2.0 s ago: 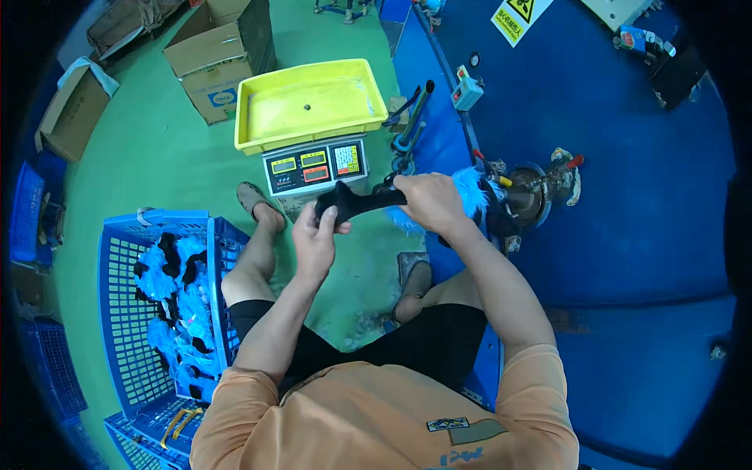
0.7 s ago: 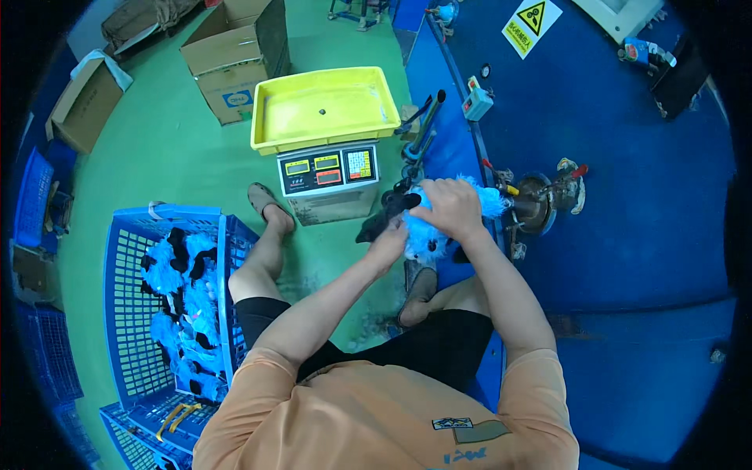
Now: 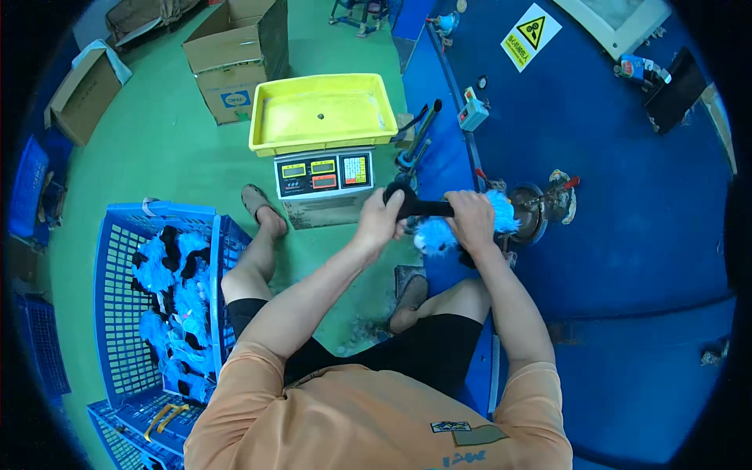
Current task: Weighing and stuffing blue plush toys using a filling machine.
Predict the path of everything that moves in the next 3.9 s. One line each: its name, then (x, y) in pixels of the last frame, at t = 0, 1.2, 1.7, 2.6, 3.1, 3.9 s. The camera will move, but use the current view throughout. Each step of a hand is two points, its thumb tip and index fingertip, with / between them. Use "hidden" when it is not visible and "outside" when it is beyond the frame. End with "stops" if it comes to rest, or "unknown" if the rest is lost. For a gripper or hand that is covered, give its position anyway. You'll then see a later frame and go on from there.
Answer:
blue furry plush toy with black limbs: (461, 219) (403, 219) (441, 209) (428, 212) (418, 214) (417, 212)
left hand: (401, 198)/(403, 202) (351, 233)/(348, 218) (403, 194)/(396, 184) (384, 210)/(382, 199) (373, 209)/(370, 193) (394, 210)/(383, 187)
right hand: (449, 215)/(448, 196) (375, 191)/(397, 192) (434, 192)/(448, 175) (430, 204)/(435, 193) (411, 208)/(419, 199) (435, 183)/(444, 191)

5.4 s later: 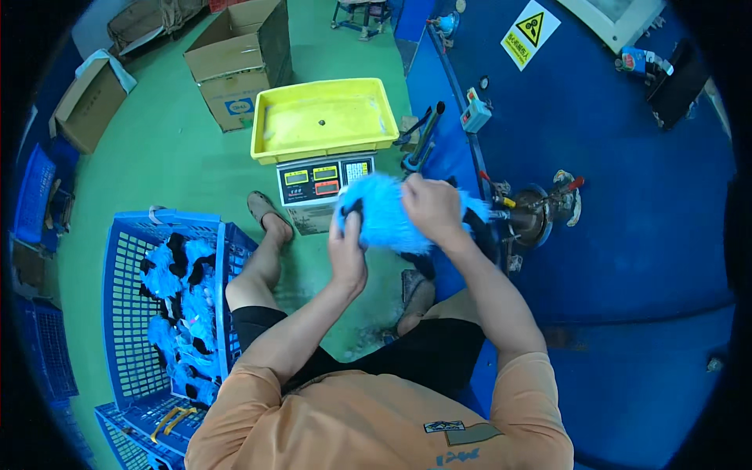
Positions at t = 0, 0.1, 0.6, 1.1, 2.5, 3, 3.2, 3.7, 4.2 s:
blue furry plush toy with black limbs: (403, 214) (405, 221) (438, 212) (410, 215) (381, 204) (374, 199) (370, 210) (361, 205) (296, 136)
left hand: (358, 218)/(356, 204) (362, 234)/(364, 223) (396, 222)/(389, 205) (364, 228)/(352, 213) (388, 223)/(386, 226) (384, 219)/(379, 216) (386, 227)/(381, 225) (374, 228)/(371, 231) (286, 173)/(287, 182)
right hand: (410, 186)/(421, 192) (406, 188)/(419, 193) (451, 185)/(458, 193) (419, 183)/(429, 190) (423, 184)/(432, 191) (414, 180)/(424, 188) (410, 182)/(422, 189) (400, 179)/(411, 185) (420, 181)/(427, 184)

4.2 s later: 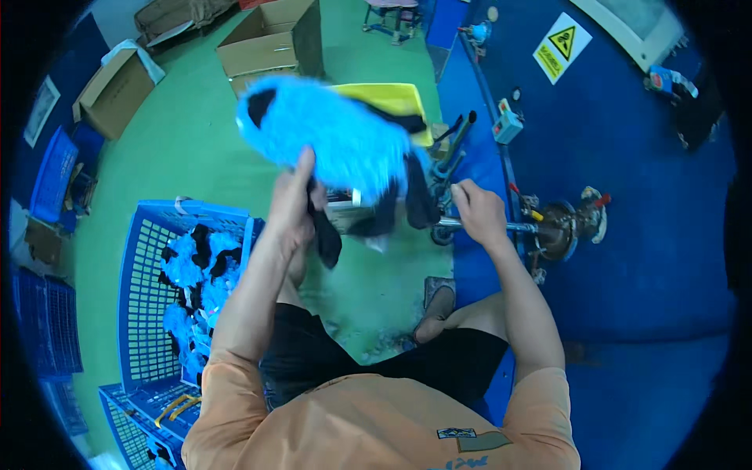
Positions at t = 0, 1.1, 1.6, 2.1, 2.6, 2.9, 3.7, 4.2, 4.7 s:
blue furry plush toy with black limbs: (331, 139) (340, 125) (339, 126) (266, 144) (107, 422) (151, 458) (151, 458) (151, 458) hidden
blue furry plush toy with black limbs: (196, 253) (196, 253) (196, 253) (196, 253) (196, 253) (196, 253) (196, 259) (277, 223) (305, 243)
left hand: (320, 175)/(321, 183) (305, 193)/(308, 195) (341, 141)/(344, 149) (236, 173)/(255, 168) (111, 392)/(115, 385) (163, 337)/(167, 336) (204, 273)/(197, 279) (215, 255)/(212, 257) (330, 266)/(326, 242)
right hand: (452, 191)/(458, 194) (451, 190)/(460, 200) (455, 189)/(464, 198) (449, 188)/(460, 198) (443, 180)/(451, 189) (466, 186)/(470, 197) (472, 196)/(471, 202) (311, 233)/(298, 232) (314, 263)/(299, 218)

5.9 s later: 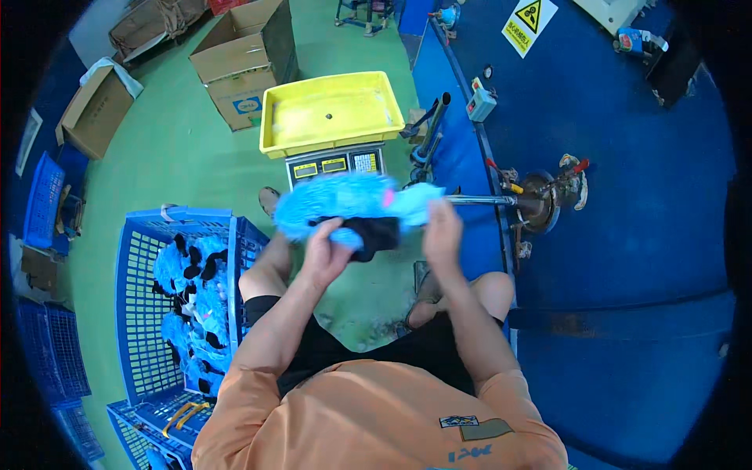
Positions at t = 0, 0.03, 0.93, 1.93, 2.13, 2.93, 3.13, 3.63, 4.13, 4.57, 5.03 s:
blue furry plush toy with black limbs: (353, 207) (366, 204) (434, 176) (472, 207) (464, 206) (475, 202) (484, 204) (489, 204) (481, 205) (472, 203) (502, 205)
left hand: (337, 222)/(344, 209) (348, 221)/(355, 208) (403, 224)/(403, 209) (397, 217)/(397, 206) (393, 212)/(392, 204) (387, 206)/(389, 200) (402, 212)/(404, 208) (404, 203)/(408, 200) (390, 202)/(395, 203) (369, 202)/(378, 202) (421, 206)/(424, 201)
right hand: (430, 206)/(424, 208) (448, 205)/(442, 206) (454, 157)/(454, 157) (437, 208)/(433, 189) (425, 207)/(422, 189) (447, 203)/(442, 192) (455, 204)/(451, 192) (462, 207)/(459, 194) (448, 207)/(448, 195) (434, 207)/(434, 195) (477, 206)/(473, 194)

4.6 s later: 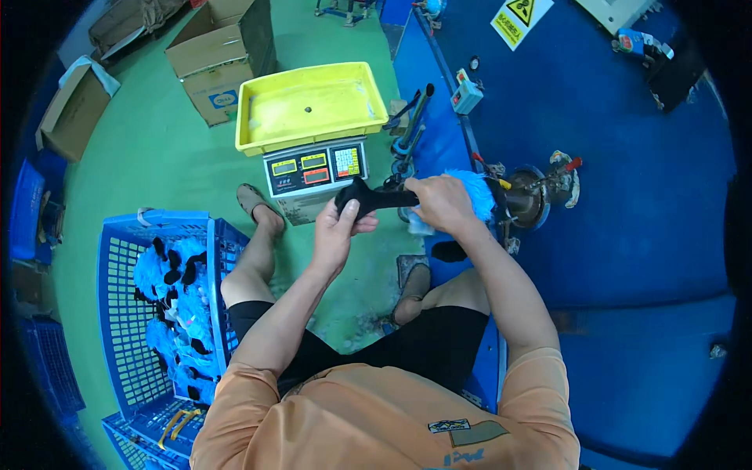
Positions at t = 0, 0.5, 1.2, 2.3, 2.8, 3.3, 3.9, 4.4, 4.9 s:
blue furry plush toy with black limbs: (458, 200) (489, 202) (440, 199) (424, 202) (416, 214) (420, 210) (463, 209) (465, 205) (448, 205)
left hand: (352, 202)/(361, 201) (406, 204)/(409, 199) (327, 203)/(333, 199) (322, 222)/(319, 212) (339, 221)/(365, 221) (373, 222)/(373, 200) (408, 223)/(407, 207) (398, 191)/(393, 181) (355, 208)/(356, 196)
right hand: (419, 204)/(419, 192) (463, 202)/(459, 190) (392, 203)/(395, 190) (362, 216)/(370, 206) (428, 244)/(421, 232) (409, 197)/(409, 190) (424, 195)/(441, 190) (427, 207)/(444, 194) (404, 209)/(418, 194)

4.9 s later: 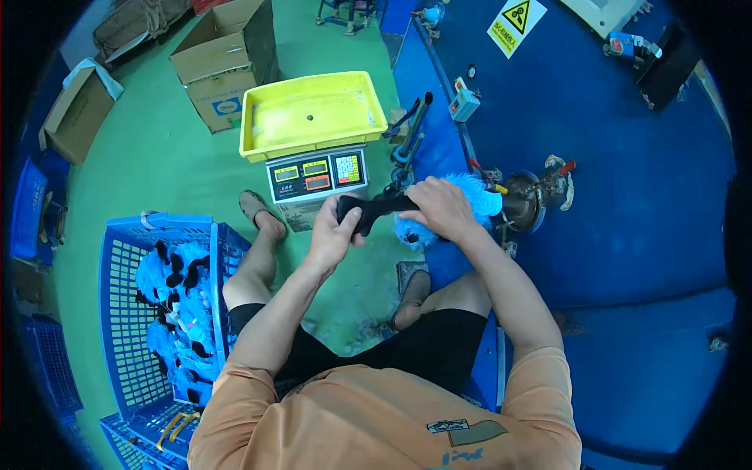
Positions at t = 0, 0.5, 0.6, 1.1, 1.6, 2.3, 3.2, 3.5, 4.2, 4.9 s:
blue furry plush toy with black limbs: (447, 209) (394, 213) (399, 209) (425, 205) (422, 204) (417, 214) (426, 202) (432, 199) (399, 212) (401, 206)
left hand: (356, 212)/(357, 201) (336, 224)/(335, 206) (359, 219)/(353, 194) (379, 190)/(374, 180) (375, 190)/(373, 182) (371, 225)/(372, 213) (386, 201)/(375, 178) (402, 199)/(388, 174) (359, 231)/(345, 214) (364, 215)/(353, 194)
right hand: (404, 213)/(417, 199) (365, 189)/(383, 191) (399, 167)/(412, 180) (407, 210)/(417, 195) (417, 199)/(422, 193) (407, 202)/(415, 194) (431, 173)/(442, 184) (448, 172)/(457, 183) (403, 181)/(415, 185) (413, 178)/(425, 187)

